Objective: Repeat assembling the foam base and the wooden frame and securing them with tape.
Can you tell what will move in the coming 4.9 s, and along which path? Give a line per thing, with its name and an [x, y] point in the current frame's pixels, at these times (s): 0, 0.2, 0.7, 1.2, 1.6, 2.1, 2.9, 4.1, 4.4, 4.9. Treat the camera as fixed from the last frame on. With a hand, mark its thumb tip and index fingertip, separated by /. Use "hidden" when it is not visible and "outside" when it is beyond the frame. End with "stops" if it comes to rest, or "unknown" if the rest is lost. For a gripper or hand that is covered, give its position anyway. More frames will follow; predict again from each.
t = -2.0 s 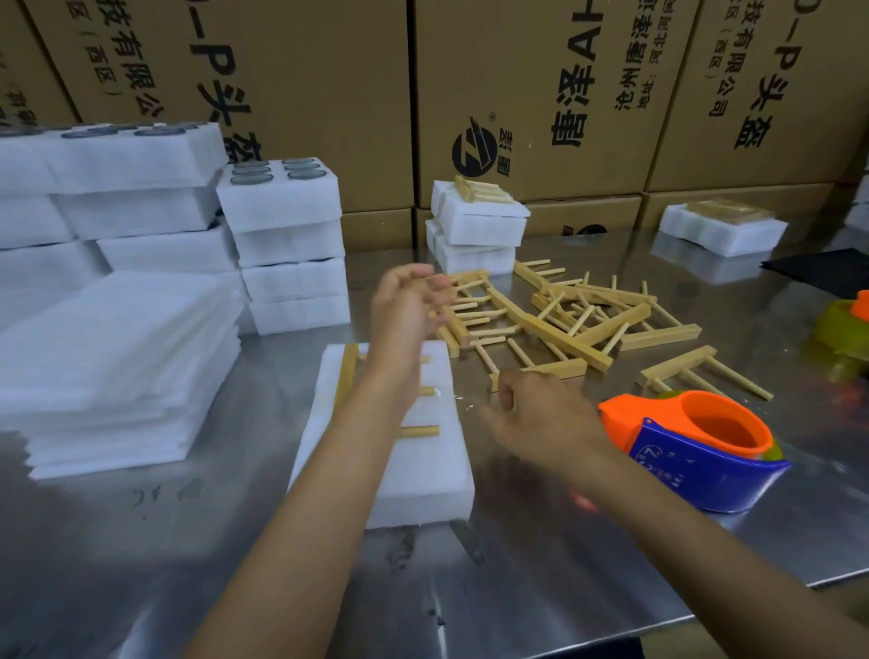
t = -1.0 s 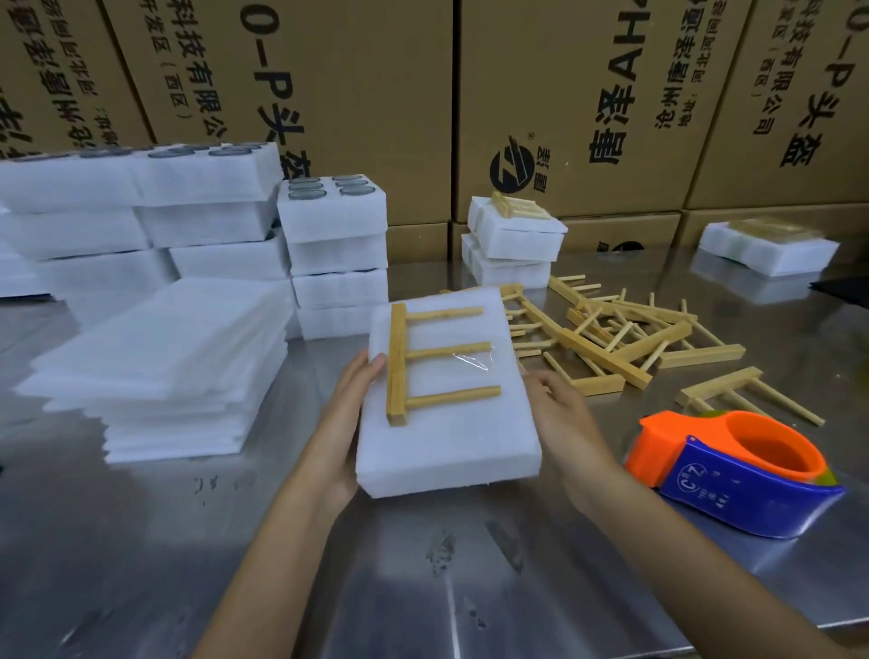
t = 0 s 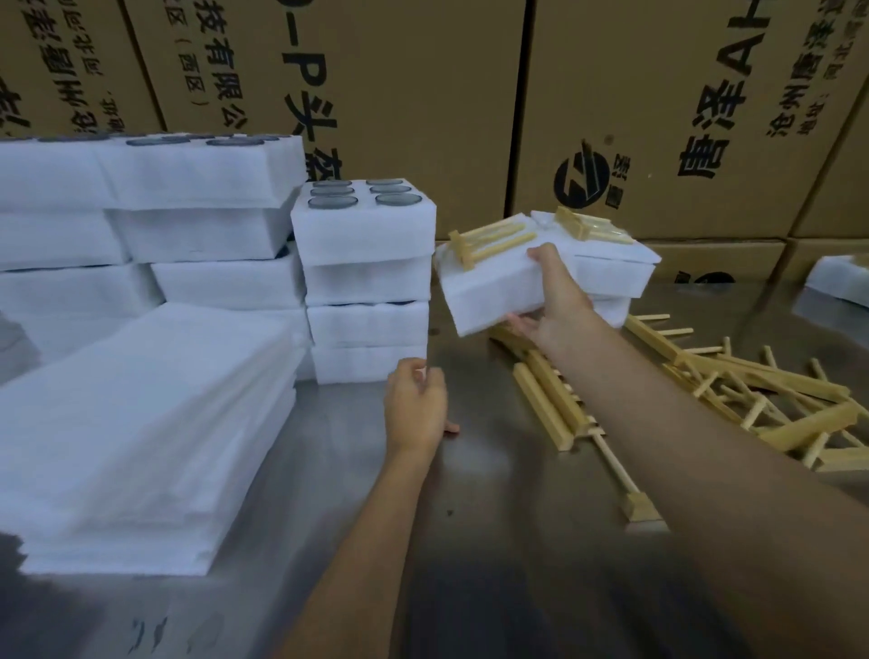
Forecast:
taped foam package with wooden frame: [492, 272] [477, 268] [468, 294] [477, 301] stops
white foam base holding six cups: [364, 220] [364, 220] [364, 220] [356, 217] [384, 186] outside hidden hidden hidden hidden
thin white foam sheet: hidden hidden hidden hidden hidden [88, 408] [5, 470] [507, 581] [506, 589] outside
three-peg wooden frame: [638, 500] [638, 500] [638, 500] [638, 500] [638, 500] [638, 500] [638, 500] [638, 500] [731, 500] [559, 525]
left hand: [429, 370]/[432, 366] [445, 360]/[448, 371] [447, 357]/[447, 367] [421, 365]/[432, 373] [379, 416]/[398, 411] [405, 485]/[413, 474] [159, 414]/[175, 413] [428, 456]/[412, 461] [428, 461]/[423, 464] [424, 474]/[403, 448]
right hand: [523, 250]/[543, 275] [489, 240]/[506, 265] [485, 289]/[505, 303] [394, 197]/[407, 221] [474, 247]/[475, 242] [561, 573]/[565, 563] [601, 567]/[589, 612] [615, 575]/[587, 522] [645, 521]/[640, 480] [481, 400]/[513, 419]

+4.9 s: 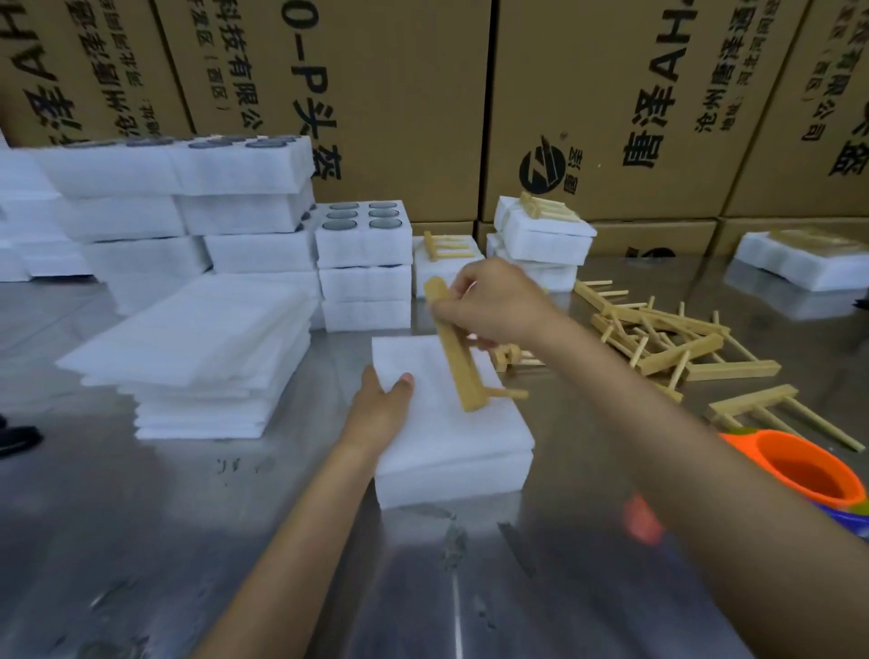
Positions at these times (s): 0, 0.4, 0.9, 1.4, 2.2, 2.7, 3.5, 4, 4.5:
three-peg wooden frame: [468, 356] [437, 382] [443, 389] [451, 381] stops
orange and blue tape dispenser: [804, 482] [804, 482] [804, 482] [740, 498] [664, 445] [609, 423] [639, 387] [613, 396] [607, 400]
left hand: [405, 371]/[392, 361] [380, 367]/[371, 357] [392, 377]/[400, 357] [398, 375]/[413, 363] [560, 411]/[593, 391] [514, 377]/[531, 382] [260, 317]/[279, 315] [344, 404]/[334, 386] [394, 413]/[364, 361]
right hand: [435, 307]/[456, 320] [450, 327]/[455, 346] [483, 384]/[473, 396] [758, 423]/[778, 461] [698, 363]/[678, 431] [620, 325]/[623, 392] [584, 319]/[632, 358] [561, 341]/[610, 360] [550, 343]/[597, 356]

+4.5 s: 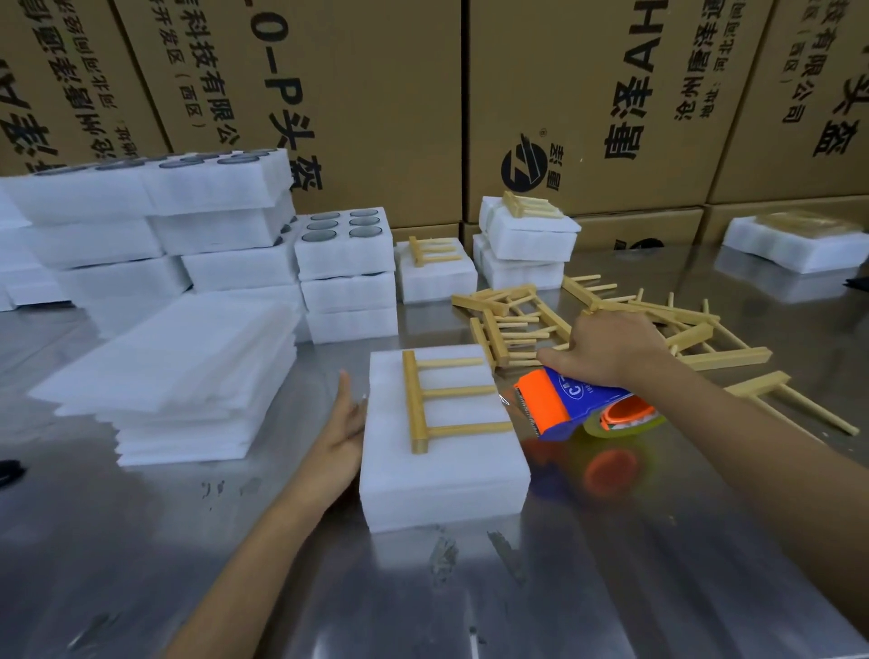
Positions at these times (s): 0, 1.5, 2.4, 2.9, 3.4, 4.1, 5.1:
orange and blue tape dispenser: [591, 401] [646, 391] [675, 406] [668, 411] [690, 435] [720, 449] [720, 449]
left hand: [379, 425]/[347, 373] [523, 363]/[512, 371] [576, 379]/[570, 394] [587, 398]/[581, 402] [580, 345]/[600, 368] [573, 350]/[586, 350] [568, 334]/[577, 347]
right hand: [535, 344]/[584, 354] [592, 328]/[631, 357] [613, 346]/[659, 358] [608, 348]/[659, 365] [668, 398]/[699, 416] [583, 371]/[585, 365] [596, 376]/[601, 368]

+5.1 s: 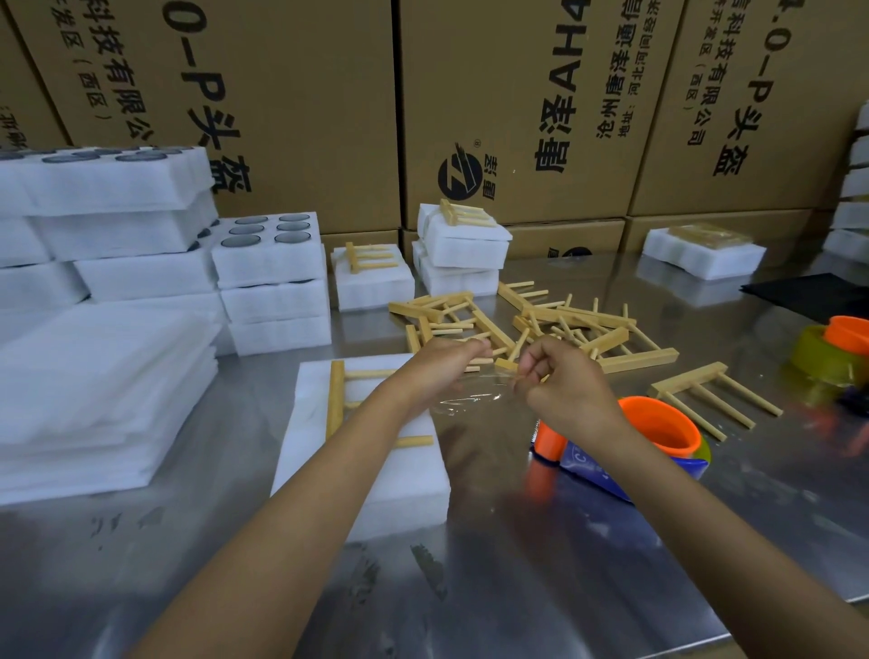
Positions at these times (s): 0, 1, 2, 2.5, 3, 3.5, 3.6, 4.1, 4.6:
white foam base holding six cups: [396, 489] [396, 489] [396, 489] [396, 489] [381, 478] [391, 399] [398, 399] [388, 418] [382, 415]
thin white foam sheet: [356, 428] [356, 428] [356, 428] [356, 428] [362, 428] [374, 383] [381, 386] [371, 412] [367, 409]
three-peg wooden frame: [352, 404] [352, 404] [352, 404] [352, 404] [358, 407] [366, 363] [372, 367] [366, 397] [361, 401]
left hand: [492, 341]/[501, 353] [297, 384]/[296, 418] [319, 400]/[325, 435] [320, 401]/[329, 432] [319, 396]/[325, 423] [326, 372]/[350, 371] [329, 376]/[356, 376] [322, 414]/[344, 413] [314, 408]/[327, 405]
right hand: [517, 381]/[520, 374] [484, 375]/[504, 365] [460, 397]/[477, 375] [469, 408]/[481, 364] [450, 425]/[465, 384] [445, 369]/[425, 370] [443, 368]/[429, 375] [433, 351]/[408, 379] [438, 344]/[402, 371]

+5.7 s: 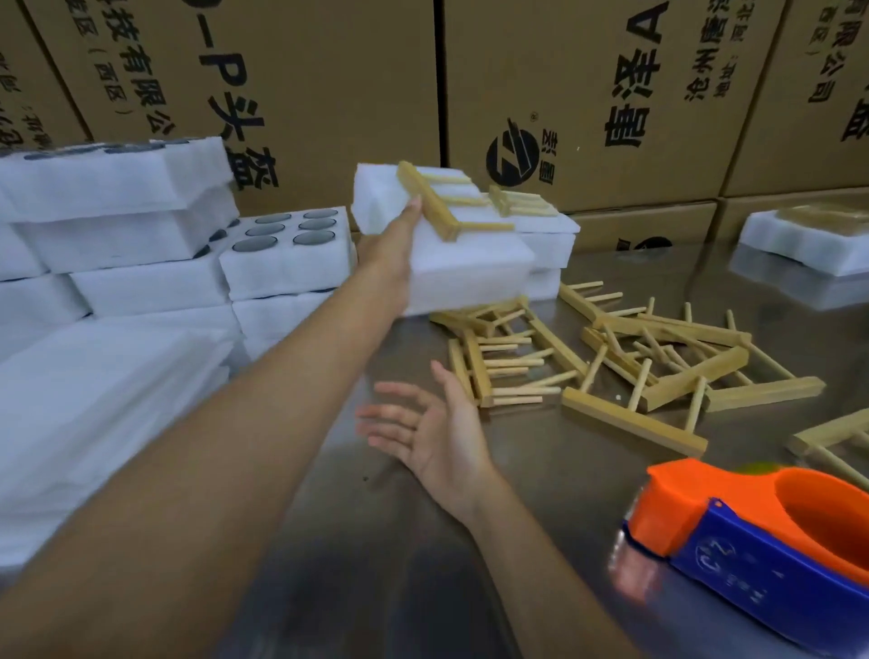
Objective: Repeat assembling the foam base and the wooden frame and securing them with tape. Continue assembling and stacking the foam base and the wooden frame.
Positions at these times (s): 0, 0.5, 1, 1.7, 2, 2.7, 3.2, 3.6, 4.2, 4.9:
white foam base holding six cups: [455, 261] [445, 255] [438, 251] [425, 253] stops
thin white foam sheet: [441, 217] [439, 222] [437, 226] [425, 225] stops
three-peg wooden frame: [445, 200] [439, 209] [434, 216] stops
white foam base holding six cups: [288, 251] [288, 251] [288, 251] [278, 245] [288, 253] [258, 634] [286, 603] outside stops
thin white foam sheet: [82, 401] [82, 401] [82, 401] [82, 401] [82, 401] [82, 401] [19, 406] [306, 451] [372, 440] [412, 462]
right hand: [435, 366]/[384, 395] [435, 363]/[386, 392] [440, 367]/[392, 387] [435, 368]/[394, 386] [434, 354]/[396, 375] [423, 416]/[409, 424] [432, 421]/[419, 422] [448, 408]/[423, 420] [444, 419]/[440, 403] [471, 370]/[481, 372]

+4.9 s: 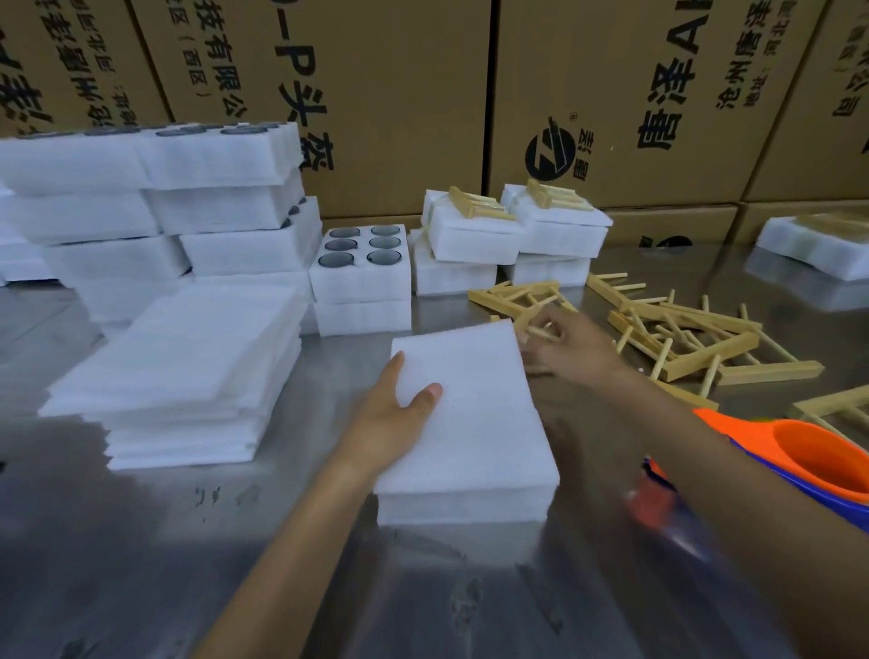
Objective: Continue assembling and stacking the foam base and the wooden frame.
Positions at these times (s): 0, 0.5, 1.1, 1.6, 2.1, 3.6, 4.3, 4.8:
orange and blue tape dispenser: [787, 469] [787, 469] [754, 487] [724, 468] [694, 391] [684, 384] [650, 400] [642, 404]
three-peg wooden frame: [536, 340] [442, 397] [446, 398] [463, 401] stops
left hand: [433, 376]/[400, 347] [408, 360]/[413, 371] [448, 383]/[415, 358] [563, 390]/[581, 341] [586, 375]/[613, 356] [311, 326]/[277, 317] [391, 435]/[400, 418] [373, 422]/[404, 377]
right hand: [521, 335]/[530, 337] [437, 435]/[433, 433] [667, 365]/[698, 375] [764, 382]/[767, 457] [732, 278]/[740, 378] [601, 315]/[657, 348] [577, 336]/[632, 361] [571, 337]/[621, 355]

